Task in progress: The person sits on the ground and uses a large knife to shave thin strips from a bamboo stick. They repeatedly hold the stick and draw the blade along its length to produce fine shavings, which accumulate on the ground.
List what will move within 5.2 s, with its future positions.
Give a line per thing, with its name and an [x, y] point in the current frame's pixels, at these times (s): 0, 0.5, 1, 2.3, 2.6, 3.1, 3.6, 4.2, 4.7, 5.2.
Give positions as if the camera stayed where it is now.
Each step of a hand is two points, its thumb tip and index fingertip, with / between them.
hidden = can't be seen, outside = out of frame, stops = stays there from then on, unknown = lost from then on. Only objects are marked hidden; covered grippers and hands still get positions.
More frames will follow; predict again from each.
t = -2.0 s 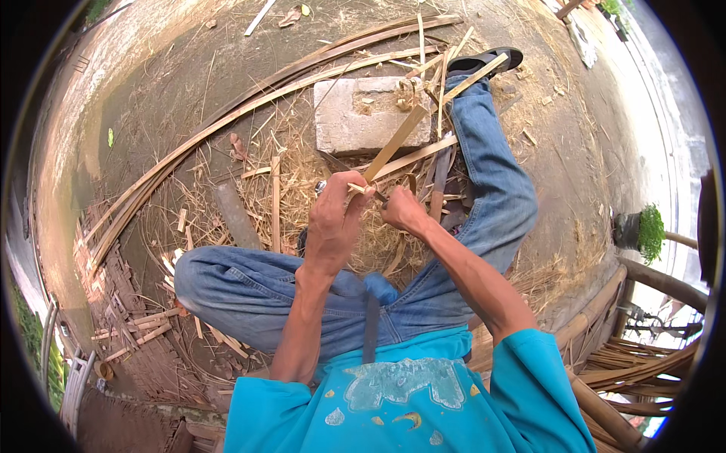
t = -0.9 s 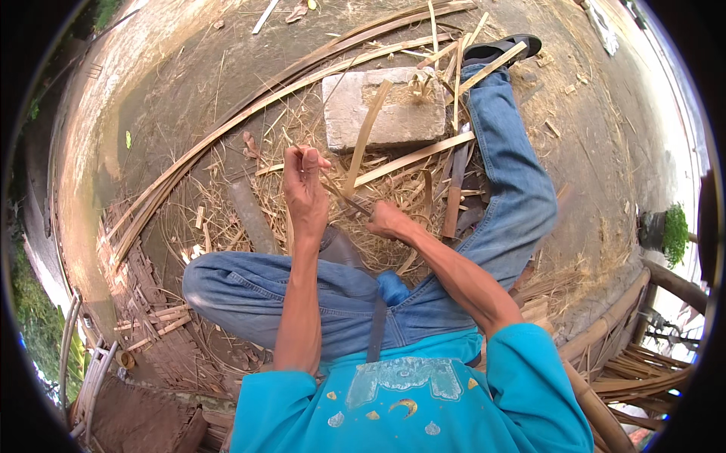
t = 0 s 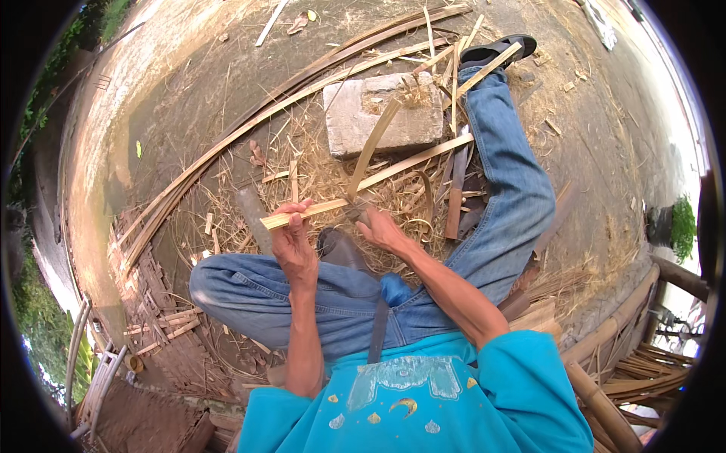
short flat bamboo stick: [304, 213] [306, 211] [301, 207] [269, 199] [267, 195] [261, 198] [252, 195] [239, 201] [291, 197] [291, 206]
thin split bamboo strip: [370, 147] [407, 168] [352, 132] [428, 65] [441, 54] stops
dark-bladed knife with brown handle: [358, 213] [358, 205] [366, 214] [356, 227] [356, 227] [356, 227] [354, 220] [358, 215] [382, 130] [388, 146]
shiny-bladed knife with reddish handle: [457, 188] [457, 188] [457, 188] [457, 188] [457, 188] [444, 189] [353, 238] [342, 228] [373, 146] [314, 215]
left hand: [294, 216]/[298, 207] [293, 213]/[298, 205] [278, 208]/[289, 196] [242, 192]/[238, 181] [239, 189]/[234, 178] [235, 194]/[230, 183] [234, 194]/[233, 182] [224, 202]/[218, 192] [267, 191]/[263, 188] [273, 205]/[263, 197]
right hand: [358, 225]/[367, 216] [359, 224]/[371, 234] [368, 228]/[382, 226] [430, 124]/[426, 121] [459, 173]/[468, 166] [443, 199]/[457, 198] [378, 233]/[390, 229] [388, 239]/[395, 232] [408, 162]/[414, 150] [340, 252]/[353, 254]

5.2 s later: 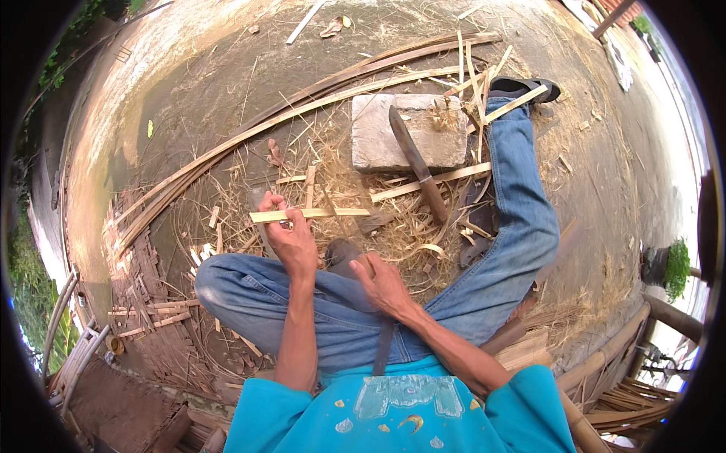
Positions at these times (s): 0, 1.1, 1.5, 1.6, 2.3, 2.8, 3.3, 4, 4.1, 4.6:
short flat bamboo stick: [310, 213] [311, 218] [310, 220] [313, 215] [338, 188] [350, 213] [365, 207] stops
shiny-bladed knife with reddish handle: [340, 226] [364, 234] [365, 230] [370, 220] [394, 210] [380, 222] [371, 256] [384, 271] [375, 276] [374, 261]
left hand: [292, 209]/[281, 199] [290, 213]/[287, 200] [290, 214]/[286, 199] [296, 207]/[289, 190] [342, 204]/[355, 202] [352, 237]/[365, 248] [362, 258]/[367, 261] [360, 260]/[347, 240] [359, 261]/[346, 242] [357, 270]/[342, 249]
right hand: [352, 265]/[363, 268] [371, 257]/[379, 266] [376, 252]/[385, 262] [381, 250]/[390, 260] [397, 226]/[405, 226] [409, 206]/[415, 199] [408, 230]/[414, 224] [412, 253]/[421, 246] [408, 253]/[417, 246] [413, 232]/[422, 227]

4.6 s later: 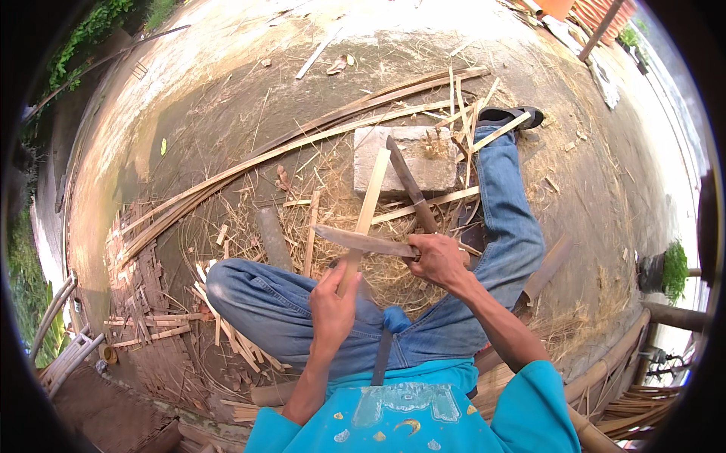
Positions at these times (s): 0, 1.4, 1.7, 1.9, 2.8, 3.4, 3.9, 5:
short flat bamboo stick: [365, 221] [326, 219] [324, 220] [328, 220] [322, 230] [319, 222] stops
left hand: [358, 278]/[344, 259] [299, 215]/[300, 208] [298, 217]/[299, 212] [301, 215]/[301, 210] [294, 222]/[291, 221] [299, 219]/[303, 216] [289, 218]/[292, 214] [287, 217]/[286, 206]
right hand: [410, 247]/[417, 243] [365, 270]/[372, 272] [370, 263]/[378, 277] [384, 263]/[390, 280] [373, 266]/[384, 281] [361, 271]/[377, 278] [370, 272]/[381, 277] [381, 270]/[393, 284]

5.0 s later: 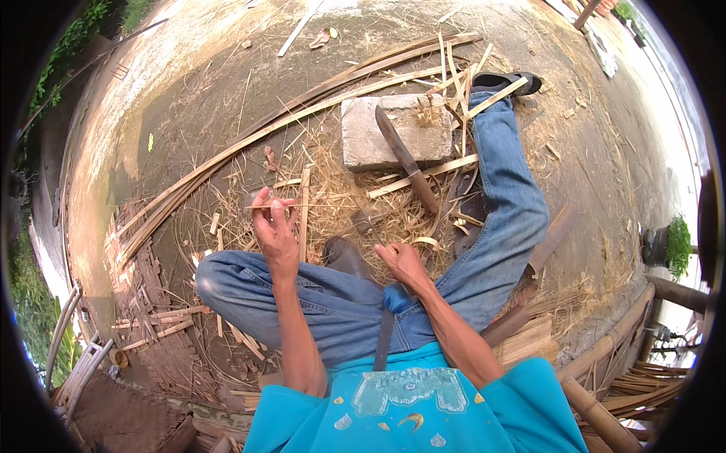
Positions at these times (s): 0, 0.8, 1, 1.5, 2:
shiny-bladed knife with reddish handle: [365, 224] [369, 227] [323, 228] [324, 223] [368, 225]
left hand: [272, 202]/[271, 190] [276, 203]/[271, 185] [281, 206]/[267, 182] [282, 205]/[267, 180] [294, 195]/[281, 174]
right hand: [377, 248]/[391, 262] [373, 250]/[388, 268] [339, 253]/[360, 269] [342, 252]/[364, 267] [373, 247]/[387, 264]

